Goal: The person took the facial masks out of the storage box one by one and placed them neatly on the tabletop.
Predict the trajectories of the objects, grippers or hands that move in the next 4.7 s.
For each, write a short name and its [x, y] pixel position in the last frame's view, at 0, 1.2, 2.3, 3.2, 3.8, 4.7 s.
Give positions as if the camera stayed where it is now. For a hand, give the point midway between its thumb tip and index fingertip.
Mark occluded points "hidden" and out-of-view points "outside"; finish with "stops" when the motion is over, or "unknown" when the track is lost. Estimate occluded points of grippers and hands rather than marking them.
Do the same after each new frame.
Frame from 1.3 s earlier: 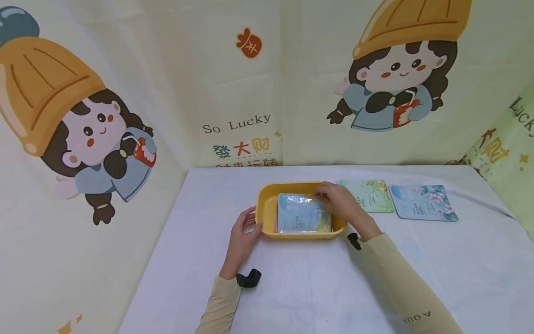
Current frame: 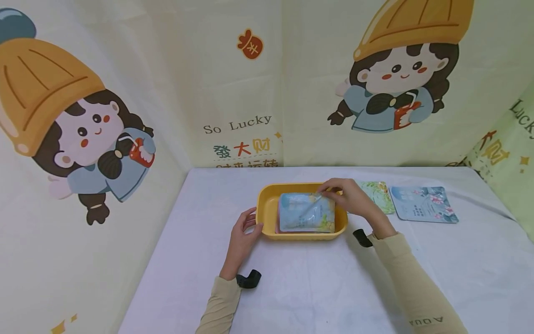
light blue mask packet with yellow flowers: [306, 212] [326, 206] [354, 210] [375, 212] [381, 221] [380, 233]
right hand: [322, 195] [344, 188] [373, 191] [394, 193] [395, 202] [389, 215]

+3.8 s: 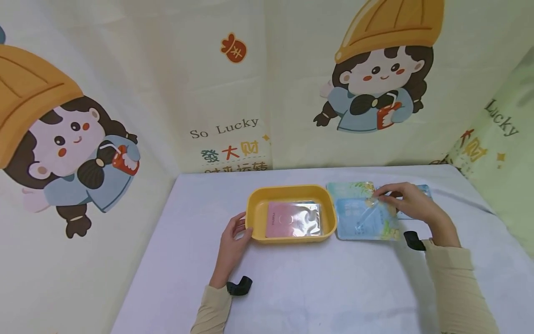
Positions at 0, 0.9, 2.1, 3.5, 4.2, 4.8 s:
light blue mask packet with yellow flowers: [367, 219] [368, 230] [368, 233] [367, 232] [368, 230] [367, 227]
right hand: [380, 200] [376, 214] [373, 219] [374, 219] [377, 218] [377, 213]

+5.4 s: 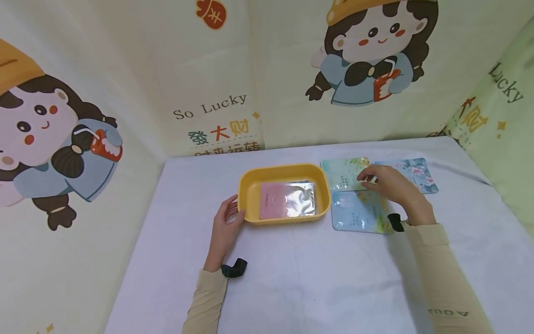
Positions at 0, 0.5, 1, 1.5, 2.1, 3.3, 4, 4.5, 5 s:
right hand: [363, 184] [343, 180] [321, 181] [308, 184] [299, 190] [293, 197] [292, 196] [292, 190] [292, 184]

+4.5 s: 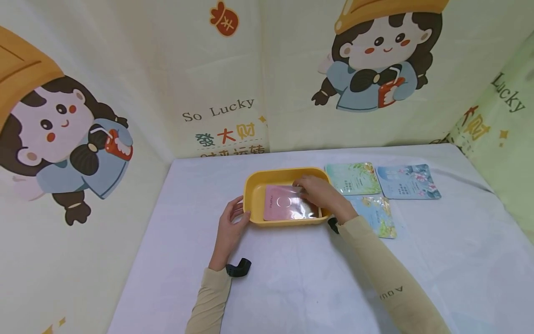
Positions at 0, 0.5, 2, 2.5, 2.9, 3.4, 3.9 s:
pink and silver mask packet: [293, 203] [292, 201] [301, 188] [310, 187] [318, 188] [330, 189] [343, 189]
right hand: [296, 192] [297, 187] [310, 171] [317, 170] [327, 170] [340, 170] [354, 170]

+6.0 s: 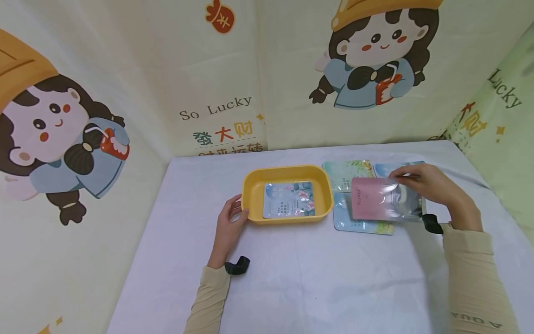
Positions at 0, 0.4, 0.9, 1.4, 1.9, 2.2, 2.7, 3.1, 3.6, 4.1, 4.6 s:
pink and silver mask packet: [387, 199] [396, 204] [405, 207] [412, 207] [420, 207] [422, 207] [425, 209] [427, 211] [431, 214] stops
right hand: [398, 182] [403, 186] [410, 189] [418, 190] [426, 192] [428, 192] [430, 195] [429, 194] [411, 184] [392, 178] [377, 179]

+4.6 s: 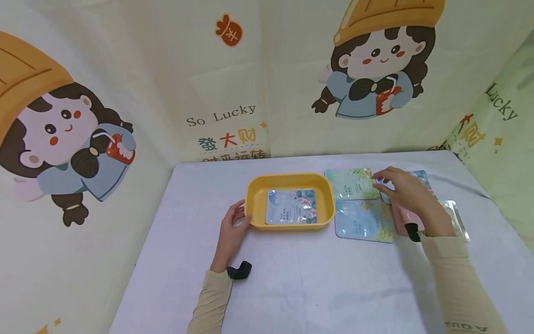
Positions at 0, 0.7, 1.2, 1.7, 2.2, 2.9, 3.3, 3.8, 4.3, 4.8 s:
right hand: [376, 185] [346, 187] [325, 188] [312, 194] [303, 198] [298, 200] [297, 200] [298, 198] [297, 195] [297, 193]

